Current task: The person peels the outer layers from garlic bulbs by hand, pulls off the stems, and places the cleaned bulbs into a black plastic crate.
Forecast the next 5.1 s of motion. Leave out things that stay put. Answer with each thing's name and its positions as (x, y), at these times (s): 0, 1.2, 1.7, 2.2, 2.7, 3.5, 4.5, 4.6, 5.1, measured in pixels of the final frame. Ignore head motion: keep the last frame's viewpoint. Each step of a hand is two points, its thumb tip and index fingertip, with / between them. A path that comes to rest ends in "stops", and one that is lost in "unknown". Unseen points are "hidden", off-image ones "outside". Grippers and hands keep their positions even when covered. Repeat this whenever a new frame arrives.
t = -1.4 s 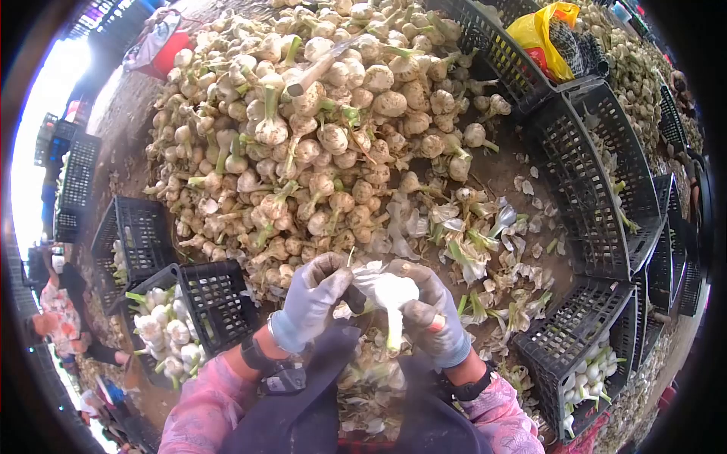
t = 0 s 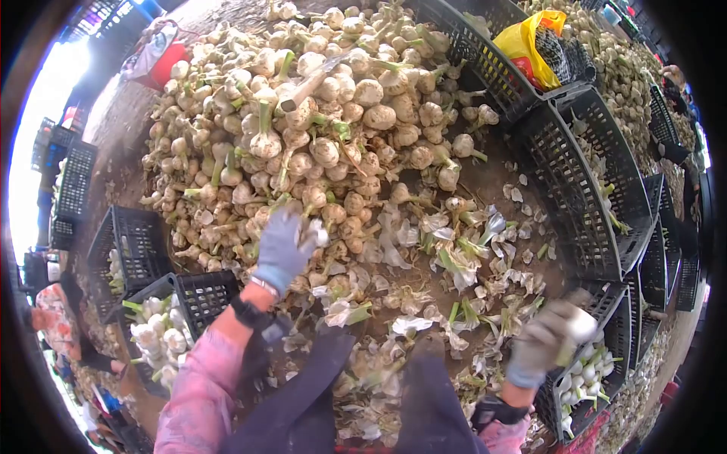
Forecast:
garlic bulb: hidden (390, 290) (390, 292) (387, 323) (391, 313) (436, 282) hidden hidden hidden
left hand: (313, 237)/(306, 217) (407, 312)/(397, 264) (407, 315)/(394, 263) (388, 335)/(406, 315) (391, 318)/(401, 299) (372, 315)/(378, 292) (395, 319)/(410, 277) (404, 321)/(412, 271) (421, 316)/(408, 267)
right hand: (587, 320)/(586, 303) (410, 288)/(401, 273) (411, 290)/(402, 277) (412, 307)/(403, 287) (414, 327)/(411, 307) (473, 273)/(462, 272) (430, 280)/(411, 272) (421, 285)/(412, 275) (421, 293)/(408, 278)

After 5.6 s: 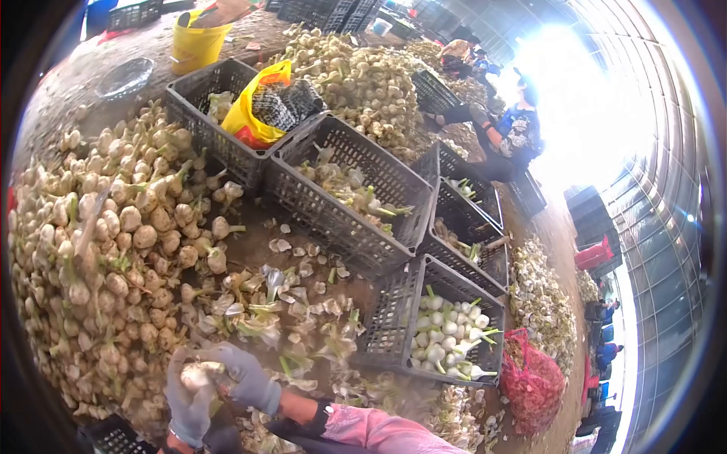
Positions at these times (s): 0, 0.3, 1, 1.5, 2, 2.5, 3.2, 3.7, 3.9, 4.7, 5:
garlic bulb: (197, 376) (201, 373) (187, 368) (191, 378) (185, 380) (182, 368) (163, 372) (155, 372) (117, 389) hidden hidden
garlic bulb: (217, 261) (217, 261) (217, 261) (217, 261) (217, 261) (217, 261) (217, 261) (217, 261) (217, 261) (216, 300) (194, 369)
left hand: (206, 386)/(184, 351) (182, 351)/(212, 351) (167, 368)/(174, 348) (188, 378)/(184, 357) (191, 383)/(185, 369) (170, 367)/(168, 352) (142, 358)/(155, 354) (138, 359)/(151, 357) (95, 380)/(108, 370) (172, 399)/(149, 362) (201, 380)/(170, 346)
right hand: (218, 378)/(200, 353) (221, 367)/(211, 348) (251, 347)/(244, 349) (199, 367)/(199, 358) (198, 373)/(193, 362) (194, 371)/(194, 356) (208, 377)/(206, 371) (169, 381)/(160, 361) (185, 367)/(179, 357) (222, 293)/(209, 288) (205, 352)/(192, 350)

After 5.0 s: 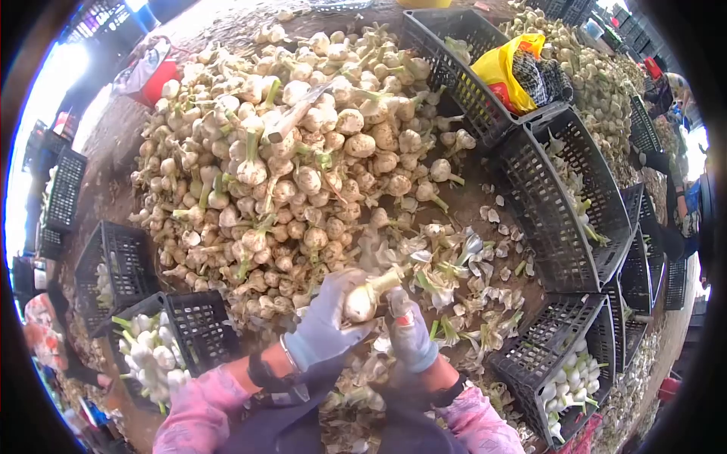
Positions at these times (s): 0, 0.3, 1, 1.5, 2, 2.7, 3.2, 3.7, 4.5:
garlic bulb: (361, 303) (363, 306) (350, 300) (355, 328) (388, 320) (389, 294) hidden hidden hidden
left hand: (371, 322)/(361, 274) (372, 326)/(367, 276) (364, 316)/(362, 276) (339, 312)/(364, 304) (374, 344)/(374, 326) (373, 342)/(365, 287) (131, 347)/(119, 336) (324, 332)/(309, 275) (362, 334)/(348, 280)
right hand: (397, 296)/(374, 284) (381, 300)/(370, 299) (377, 313)/(375, 293) (395, 309)/(392, 286) (403, 296)/(397, 306) (418, 282)/(394, 287) (432, 241)/(429, 218) (387, 295)/(347, 285) (360, 311)/(355, 295)

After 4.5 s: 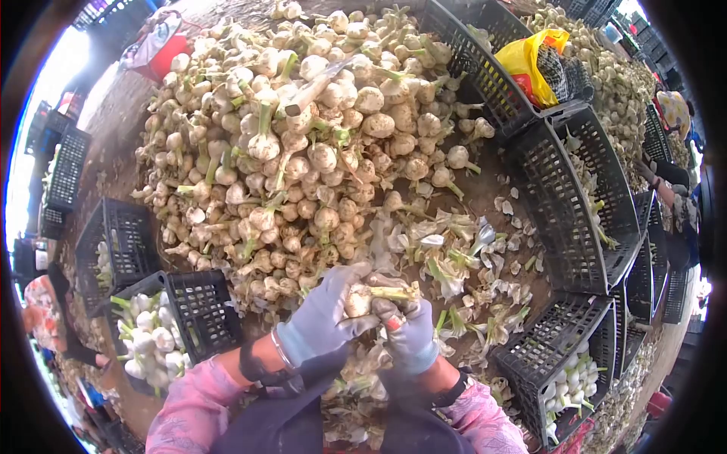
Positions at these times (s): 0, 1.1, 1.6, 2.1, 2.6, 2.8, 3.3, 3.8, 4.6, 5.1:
garlic bulb: (359, 301) (404, 287) (392, 301) (397, 301) (415, 293) (401, 297) (410, 295) (602, 390) hidden hidden
garlic bulb: hidden hidden hidden hidden hidden hidden hidden hidden (332, 273) (350, 287)
left hand: (377, 323)/(366, 265) (361, 345)/(372, 333) (374, 324)/(388, 307) (354, 317)/(363, 306) (362, 305)/(364, 312) (385, 313)/(387, 293) (362, 321)/(366, 309) (342, 314)/(332, 287) (305, 286)/(318, 263) (342, 300)/(340, 286)
right hand: (376, 299)/(372, 281) (435, 284)/(425, 271) (399, 315)/(404, 296) (426, 296)/(418, 292) (443, 283)/(419, 280) (433, 286)/(417, 284) (443, 279)/(423, 285) (516, 296)/(501, 299) (452, 417)/(460, 405) (363, 311)/(368, 275)

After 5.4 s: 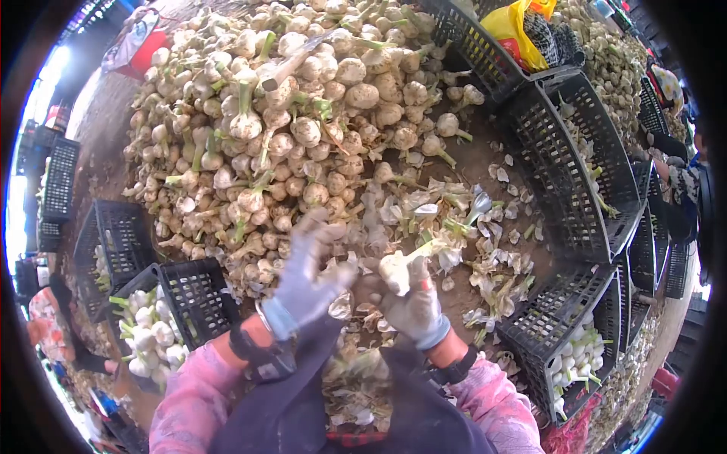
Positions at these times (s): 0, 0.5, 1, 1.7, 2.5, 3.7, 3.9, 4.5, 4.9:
garlic bulb: (395, 271) (363, 273) (358, 279) (358, 300) (371, 306) (390, 300) (393, 294) (569, 301) hidden
left hand: (352, 267)/(340, 230) (378, 301)/(365, 240) (366, 295)/(370, 256) (352, 304)/(380, 272) (368, 325)/(377, 288) (360, 319)/(368, 311) (359, 334)/(373, 324) (316, 220)/(306, 188) (329, 217)/(301, 187)
right hand: (420, 256)/(385, 261) (377, 273)/(367, 268) (375, 292)/(374, 271) (412, 277)/(415, 251) (398, 276)/(395, 263) (403, 285)/(393, 276) (422, 271)/(406, 266) (562, 292)/(553, 287) (402, 264)/(402, 249)

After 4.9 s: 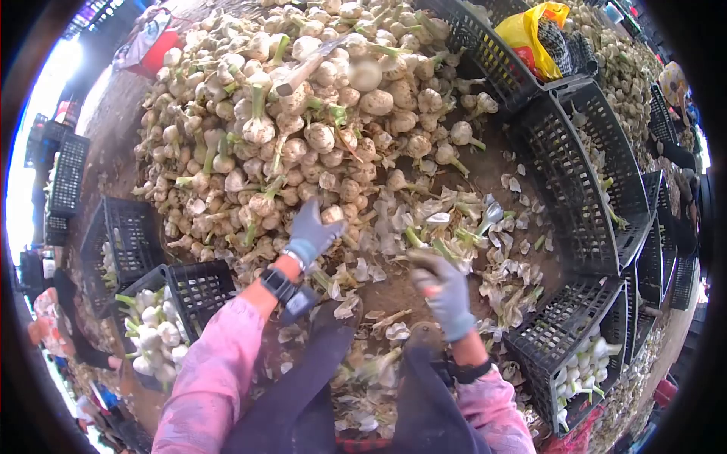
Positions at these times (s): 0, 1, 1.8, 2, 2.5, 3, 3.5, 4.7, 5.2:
garlic bulb: (332, 216) (376, 270) (388, 297) (404, 291) (438, 276) (619, 374) hidden hidden hidden
garlic bulb: hidden hidden hidden hidden hidden hidden (384, 263) (383, 289) (380, 295)
left hand: (341, 224)/(313, 193) (388, 288)/(384, 248) (391, 309)/(401, 274) (386, 315)/(403, 297) (339, 305)/(347, 295) (347, 227)/(336, 194) (386, 282)/(377, 246) (385, 314)/(387, 263) (375, 305)/(390, 273)
right hand: (414, 275)/(415, 259) (397, 287)/(394, 261) (409, 316)/(406, 288) (412, 316)/(410, 292) (471, 270)/(459, 258) (553, 295)/(546, 291) (400, 263)/(395, 257) (396, 304)/(398, 273) (401, 312)/(398, 279)

